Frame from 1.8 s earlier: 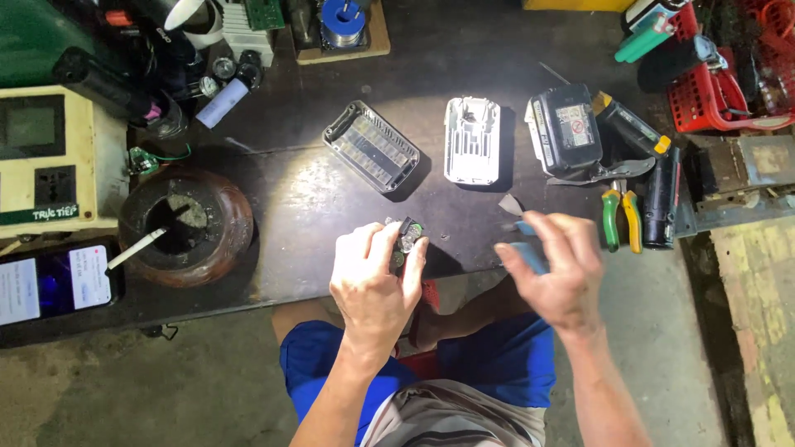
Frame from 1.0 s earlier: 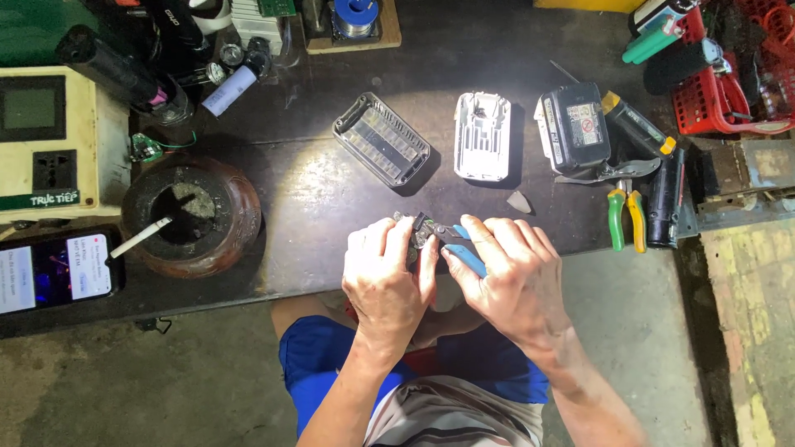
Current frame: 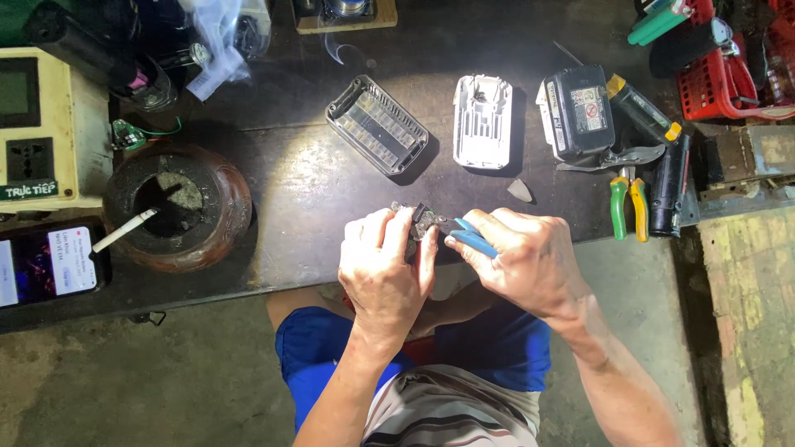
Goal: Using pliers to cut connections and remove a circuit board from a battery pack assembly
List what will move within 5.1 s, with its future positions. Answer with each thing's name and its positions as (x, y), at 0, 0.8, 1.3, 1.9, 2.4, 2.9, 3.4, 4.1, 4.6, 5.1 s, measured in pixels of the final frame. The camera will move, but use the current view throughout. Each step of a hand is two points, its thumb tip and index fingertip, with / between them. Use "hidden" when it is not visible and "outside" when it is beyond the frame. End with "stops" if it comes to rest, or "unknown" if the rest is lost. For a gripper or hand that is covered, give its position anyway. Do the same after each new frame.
right hand: (451, 245)/(465, 219) (461, 244)/(471, 219) (461, 241)/(468, 221) (462, 243)/(467, 215) (457, 252)/(473, 217) (453, 253)/(481, 224) (454, 249)/(481, 220) (463, 242)/(475, 220) (460, 242)/(470, 226) (456, 245)/(466, 233)

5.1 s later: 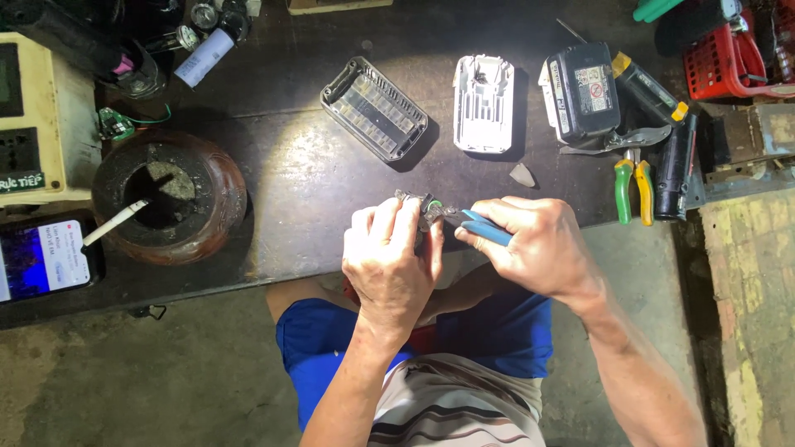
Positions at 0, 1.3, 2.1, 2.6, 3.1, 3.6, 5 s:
blue-handled cutting pliers: (475, 223) (469, 215) (476, 216) (473, 216) (474, 216) (475, 209) (471, 191)
right hand: (458, 231)/(467, 218) (462, 230)/(470, 199) (482, 209)/(479, 177) (481, 208)/(472, 178) (482, 208)/(471, 174) (470, 210)/(470, 166) (470, 150)/(450, 161)

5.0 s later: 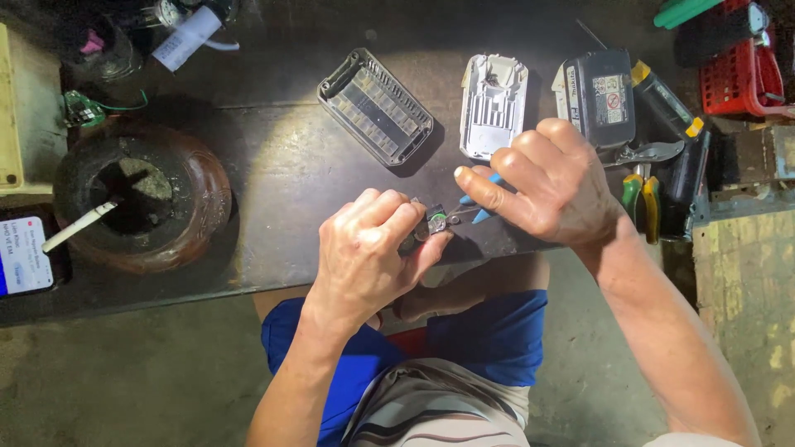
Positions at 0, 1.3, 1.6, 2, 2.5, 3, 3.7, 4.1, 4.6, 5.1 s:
blue-handled cutting pliers: (478, 206) (526, 224) (499, 239) (492, 240) (488, 242) (502, 233) (499, 235) (503, 243) (501, 252) (492, 253)
battery cell pack with circuit board: (426, 226) (434, 230) (435, 232) (435, 232) (435, 231) (436, 233) (434, 231) (442, 229) (453, 239) (453, 235)
left hand: (446, 228)/(416, 219) (453, 231)/(426, 221) (452, 232)/(427, 221) (451, 232)/(428, 222) (452, 232)/(427, 221) (454, 238)/(429, 224) (456, 239)/(431, 222) (463, 234)/(441, 221) (469, 235)/(447, 222) (471, 237)/(445, 220)
right hand: (480, 161)/(458, 172) (556, 201)/(528, 173) (512, 221)/(504, 188) (498, 262)/(491, 197) (502, 250)/(488, 201) (521, 224)/(484, 195) (527, 212)/(483, 198) (508, 230)/(505, 196) (510, 262)/(516, 206) (501, 259)/(514, 208)

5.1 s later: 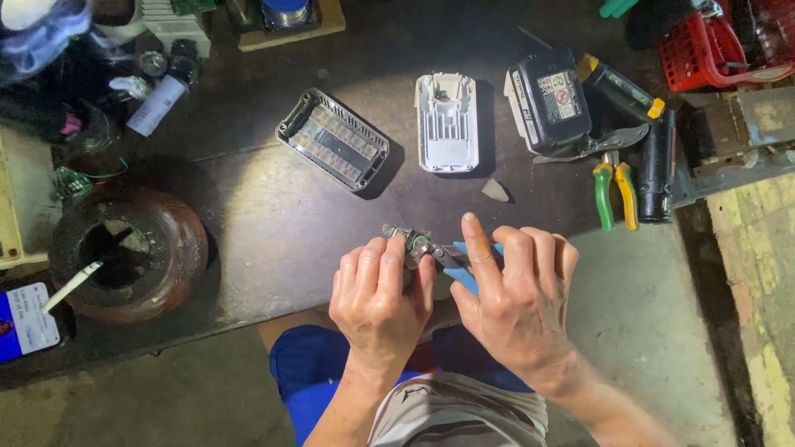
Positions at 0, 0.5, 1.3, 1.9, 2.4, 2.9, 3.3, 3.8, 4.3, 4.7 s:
blue-handled cutting pliers: (457, 263) (472, 257) (491, 259) (479, 260) (477, 262) (480, 267) (476, 267) (469, 259) (468, 260) (478, 265)
left hand: (426, 252)/(402, 239) (431, 255)/(411, 244) (425, 259)/(393, 235) (423, 261)/(404, 262) (435, 264)/(423, 264) (443, 268)/(428, 266) (440, 264)/(429, 257) (435, 258)/(422, 245) (427, 254)/(413, 239) (438, 256)/(420, 246)
right hand: (471, 267)/(466, 218) (477, 274)/(462, 216) (490, 264)/(487, 217) (475, 270)/(480, 226) (475, 272)/(479, 231) (481, 269)/(481, 240) (476, 265)/(479, 247) (469, 256)/(468, 242) (475, 248)/(468, 235) (473, 274)/(478, 242)

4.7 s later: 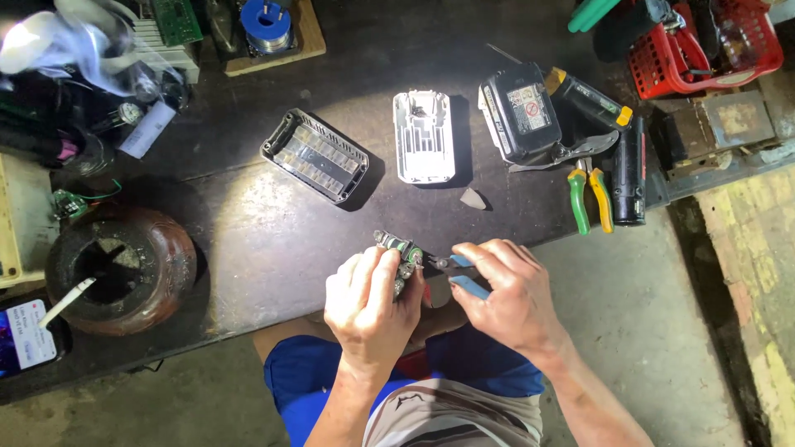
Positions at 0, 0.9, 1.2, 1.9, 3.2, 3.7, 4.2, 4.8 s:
blue-handled cutting pliers: (457, 272) (451, 277) (462, 259) (460, 257) (446, 263) (445, 263) (452, 263) (440, 259)
battery cell pack with circuit board: (401, 261) (405, 260) (394, 262) (398, 261) (395, 259) (394, 258) (379, 265) (387, 264)
left hand: (415, 263)/(397, 255) (415, 263)/(400, 257) (413, 263)/(392, 248) (420, 261)/(394, 248) (408, 256)/(393, 246) (408, 257)/(391, 240) (399, 270)/(373, 238) (410, 267)/(385, 244)
right hand: (454, 280)/(456, 250) (442, 285)/(449, 252) (458, 251)/(460, 224) (482, 237)/(452, 223) (444, 265)/(446, 245) (441, 268)/(440, 241) (445, 273)/(444, 237) (434, 272)/(436, 230)

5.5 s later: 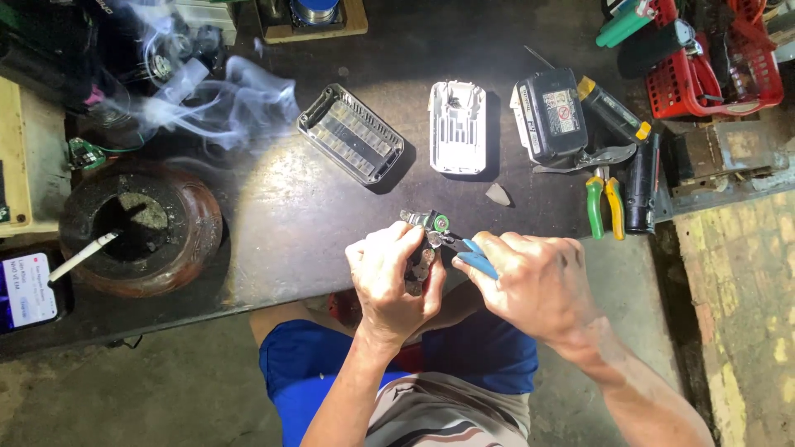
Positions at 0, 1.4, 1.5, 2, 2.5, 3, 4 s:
right hand: (460, 265)/(476, 240) (463, 269)/(476, 241) (460, 269)/(475, 241) (458, 277)/(475, 238) (455, 272)/(482, 237) (456, 271)/(478, 238) (463, 267)/(486, 289)

